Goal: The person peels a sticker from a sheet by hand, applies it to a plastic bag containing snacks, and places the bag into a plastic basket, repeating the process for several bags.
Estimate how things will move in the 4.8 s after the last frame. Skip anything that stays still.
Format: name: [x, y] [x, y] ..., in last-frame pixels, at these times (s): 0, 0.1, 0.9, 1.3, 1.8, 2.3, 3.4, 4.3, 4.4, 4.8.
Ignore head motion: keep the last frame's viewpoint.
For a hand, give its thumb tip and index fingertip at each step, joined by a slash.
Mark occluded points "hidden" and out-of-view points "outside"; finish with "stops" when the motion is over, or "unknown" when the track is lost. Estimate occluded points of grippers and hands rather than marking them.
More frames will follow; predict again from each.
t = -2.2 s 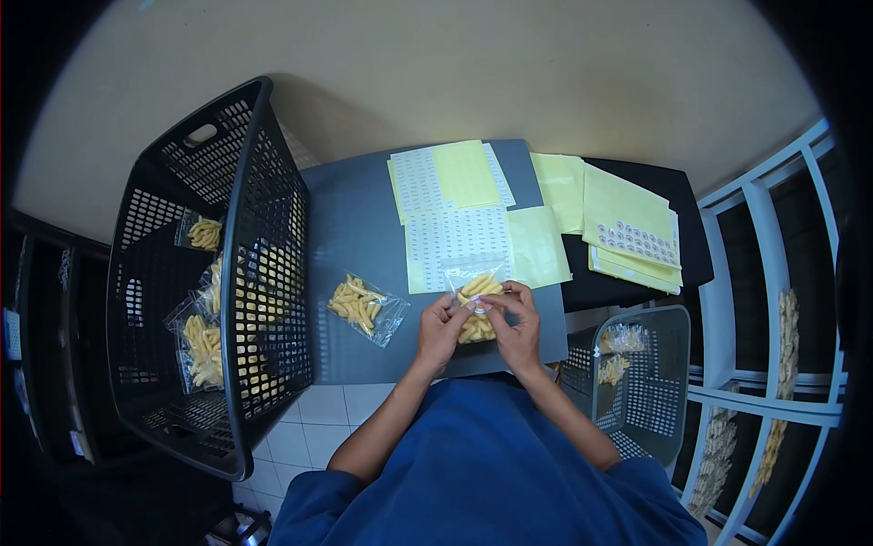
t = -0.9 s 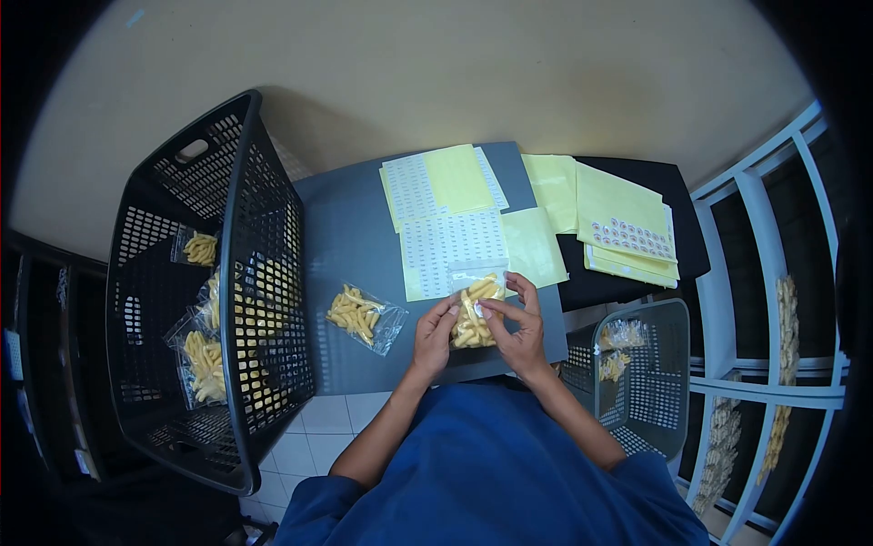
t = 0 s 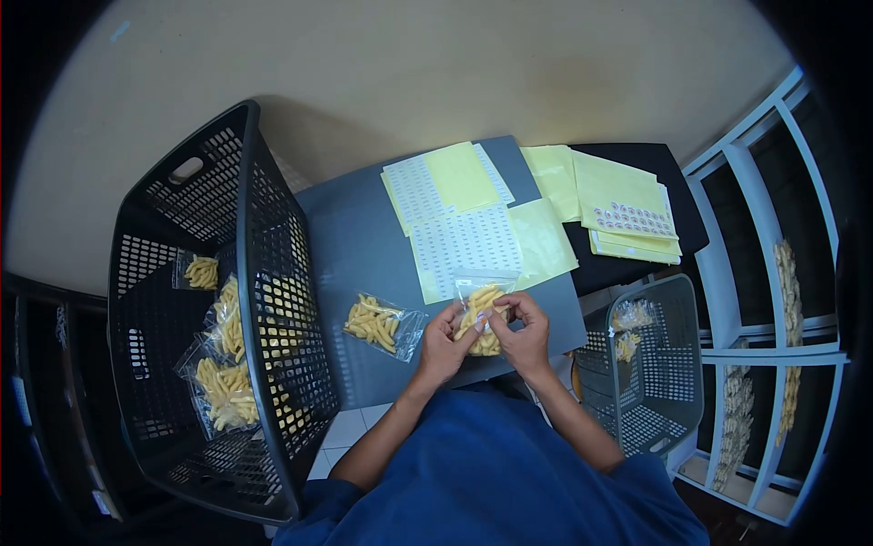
clear bag of yellow snack sticks: [483, 314] [480, 315] [635, 316] [632, 362] [616, 353] [627, 346] hidden hidden hidden hidden
clear bag of yellow snack sticks: [381, 325] [381, 325] [381, 325] [381, 325] [381, 325] [381, 325] [381, 325] [462, 338] stops
round pink and orange sticker: [483, 317] [479, 317] [636, 324] hidden hidden hidden hidden hidden hidden hidden
left hand: [482, 324]/[473, 298] [478, 327]/[470, 298] [633, 324]/[632, 303] [635, 331]/[639, 317] [625, 348]/[631, 333] [626, 350]/[631, 337] [439, 316]/[451, 294] [434, 308]/[436, 303] [440, 306]/[444, 303] [452, 315]/[455, 312]
right hand: [490, 313]/[496, 305] [481, 316]/[491, 310] [633, 327]/[636, 316] [632, 364]/[633, 366] [620, 350]/[631, 349] [629, 347]/[639, 351] [594, 250]/[592, 244] [470, 313]/[469, 308] [475, 311]/[473, 305] [469, 323]/[469, 316]

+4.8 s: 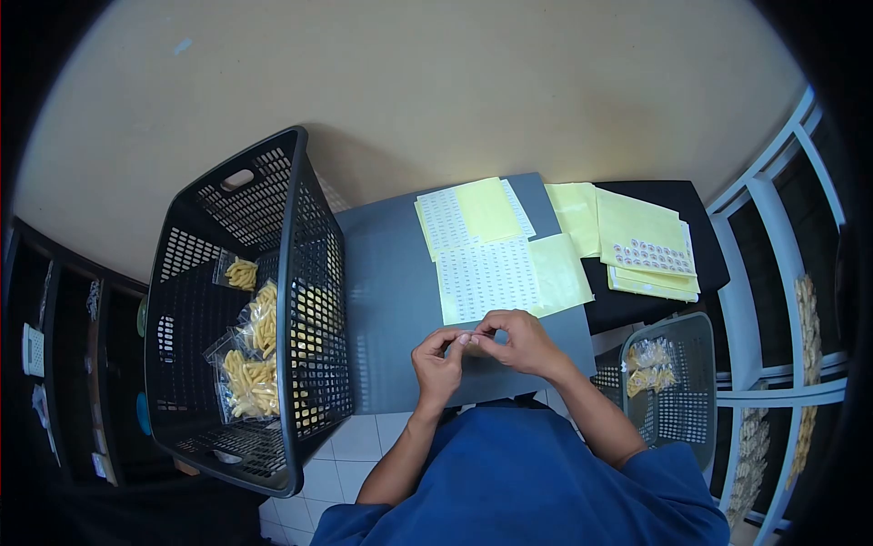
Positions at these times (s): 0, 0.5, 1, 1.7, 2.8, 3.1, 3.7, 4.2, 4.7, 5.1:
clear bag of yellow snack sticks: [473, 351] [476, 345] [452, 364] [452, 367] [452, 367] [452, 367] [452, 367] [451, 365] [462, 364] [481, 353]
small white label: hidden hidden hidden hidden [471, 287] [478, 285] [470, 301] [468, 310] [467, 318] [465, 324]
left hand: [464, 333]/[467, 331] [453, 328]/[457, 330] [431, 336]/[423, 327] [456, 297]/[445, 290] [459, 298]/[458, 294] [457, 304]/[461, 287] [464, 307]/[465, 304] [442, 350]/[417, 337] [445, 343]/[443, 337] [459, 332]/[464, 324]
right hand: [477, 341]/[479, 335] [507, 329]/[510, 328] [542, 302]/[550, 317] [531, 314]/[534, 289] [474, 287]/[476, 286] [481, 287]/[483, 284] [478, 302]/[478, 298] [505, 321]/[507, 320] [485, 342]/[488, 339] [470, 330]/[474, 325]

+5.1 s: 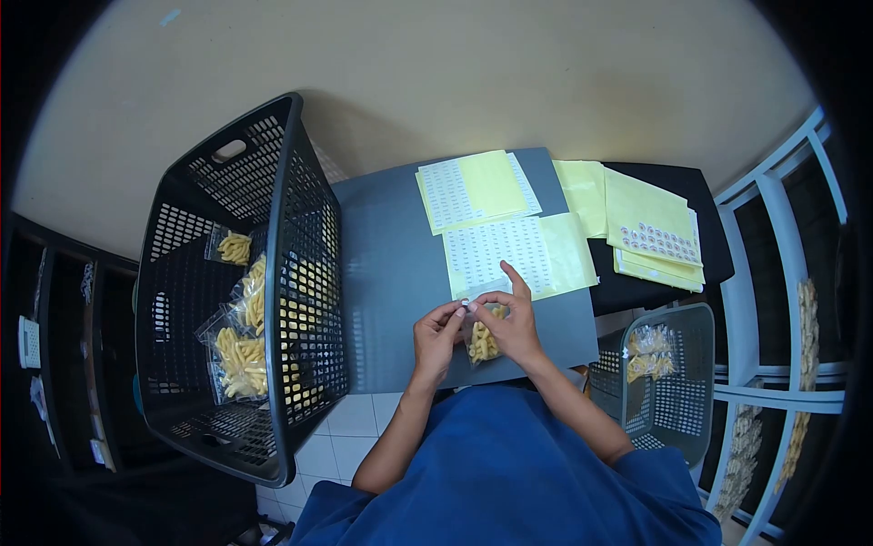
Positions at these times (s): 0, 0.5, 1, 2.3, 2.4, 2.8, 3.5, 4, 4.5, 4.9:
left hand: [460, 310]/[465, 302] [459, 306]/[466, 299] [462, 305]/[467, 298] [487, 306]/[482, 295] [493, 291]/[487, 273] [636, 251]/[634, 242] [614, 236]/[604, 230] [617, 236]/[608, 222] stops
right hand: [472, 309]/[476, 305] [472, 303]/[476, 300] [469, 301]/[478, 297] [600, 278]/[599, 282] [636, 273]/[631, 279] [662, 231]/[661, 227] [646, 237]/[647, 235] [631, 234]/[631, 231] stops

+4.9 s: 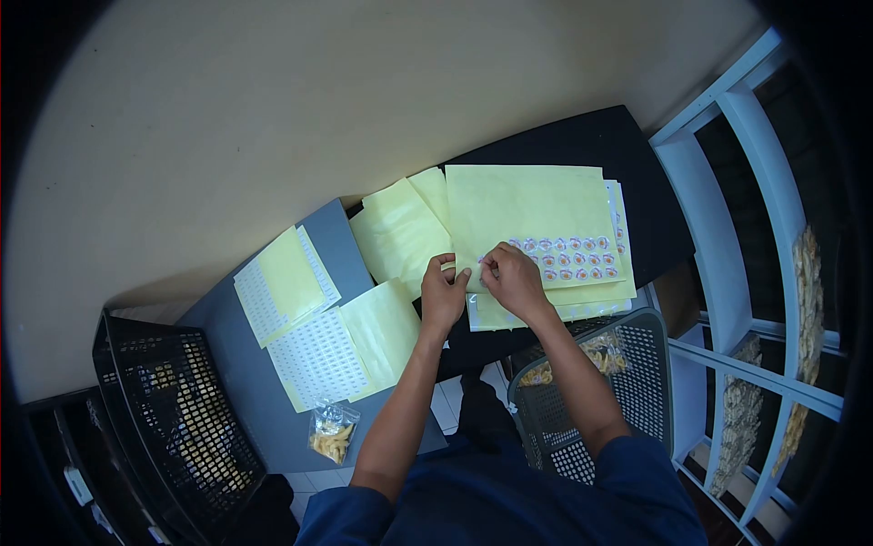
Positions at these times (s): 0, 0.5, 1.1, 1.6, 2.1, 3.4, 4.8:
round pink and orange sticker: [484, 262] [488, 259] [493, 253] [501, 249] [401, 338] [329, 438] [310, 431]
left hand: [467, 271]/[453, 258] [466, 271]/[453, 258] [466, 271]/[452, 259] [476, 279]/[473, 262] [396, 342]/[402, 330] [314, 439]/[315, 420] [300, 434]/[302, 415]
right hand: [485, 267]/[490, 267] [494, 259]/[497, 259] [500, 250]/[503, 254] [506, 250]/[504, 249] [411, 360]/[404, 342] [322, 446]/[334, 439] [307, 442]/[306, 432]

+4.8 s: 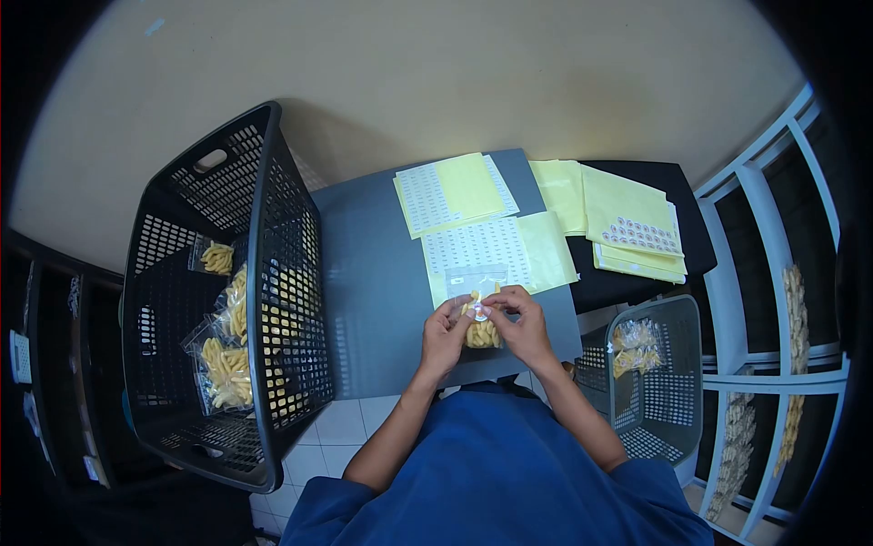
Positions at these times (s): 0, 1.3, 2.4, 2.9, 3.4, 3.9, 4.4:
clear bag of yellow snack sticks: [480, 315] [472, 310] [502, 316] [608, 333] [616, 387] [613, 368] hidden
small white label: [457, 281] [442, 277] [482, 285] [612, 300] hidden hidden hidden
round pink and orange sticker: [477, 311] [468, 309] [503, 315] [619, 332] [615, 358] [612, 371] hidden
left hand: [471, 309]/[471, 295] [464, 314]/[461, 291] [497, 308]/[498, 294] [608, 324]/[607, 309] [626, 330]/[630, 325] [618, 344]/[622, 318] [617, 344]/[624, 322]
right hand: [485, 313]/[486, 303] [480, 310]/[474, 298] [511, 316]/[519, 299] [613, 334]/[628, 315] [620, 381]/[624, 382] [607, 361]/[615, 378] [629, 350]/[644, 368]

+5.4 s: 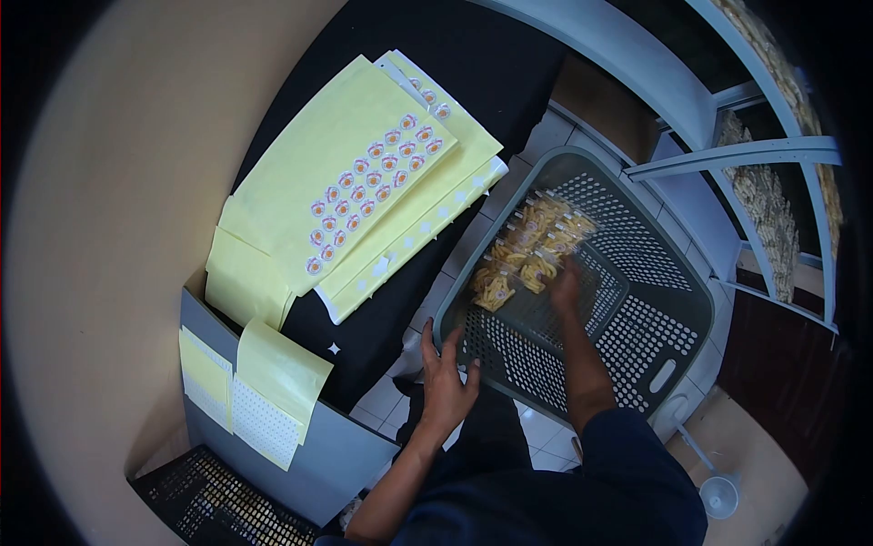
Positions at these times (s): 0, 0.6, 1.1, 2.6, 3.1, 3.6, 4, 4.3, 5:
large black plastic basket: [218, 505] [218, 505] [218, 505] [261, 525] [253, 524] [246, 521] [242, 539] [245, 538] [250, 516]
clear bag of yellow snack sticks: [213, 495] [213, 495] [213, 495] [213, 495] [213, 495] [213, 495] [211, 511] [215, 522] [213, 519]
left hand: [474, 362]/[458, 327] [412, 410]/[399, 411] [340, 492]/[350, 491] outside outside outside outside outside outside
right hand: [541, 277]/[561, 257] [578, 265]/[570, 268] [499, 269]/[522, 229] outside [176, 539]/[173, 532] [176, 540]/[170, 534] [222, 518]/[207, 507] [207, 521]/[205, 515] [220, 508]/[207, 500]

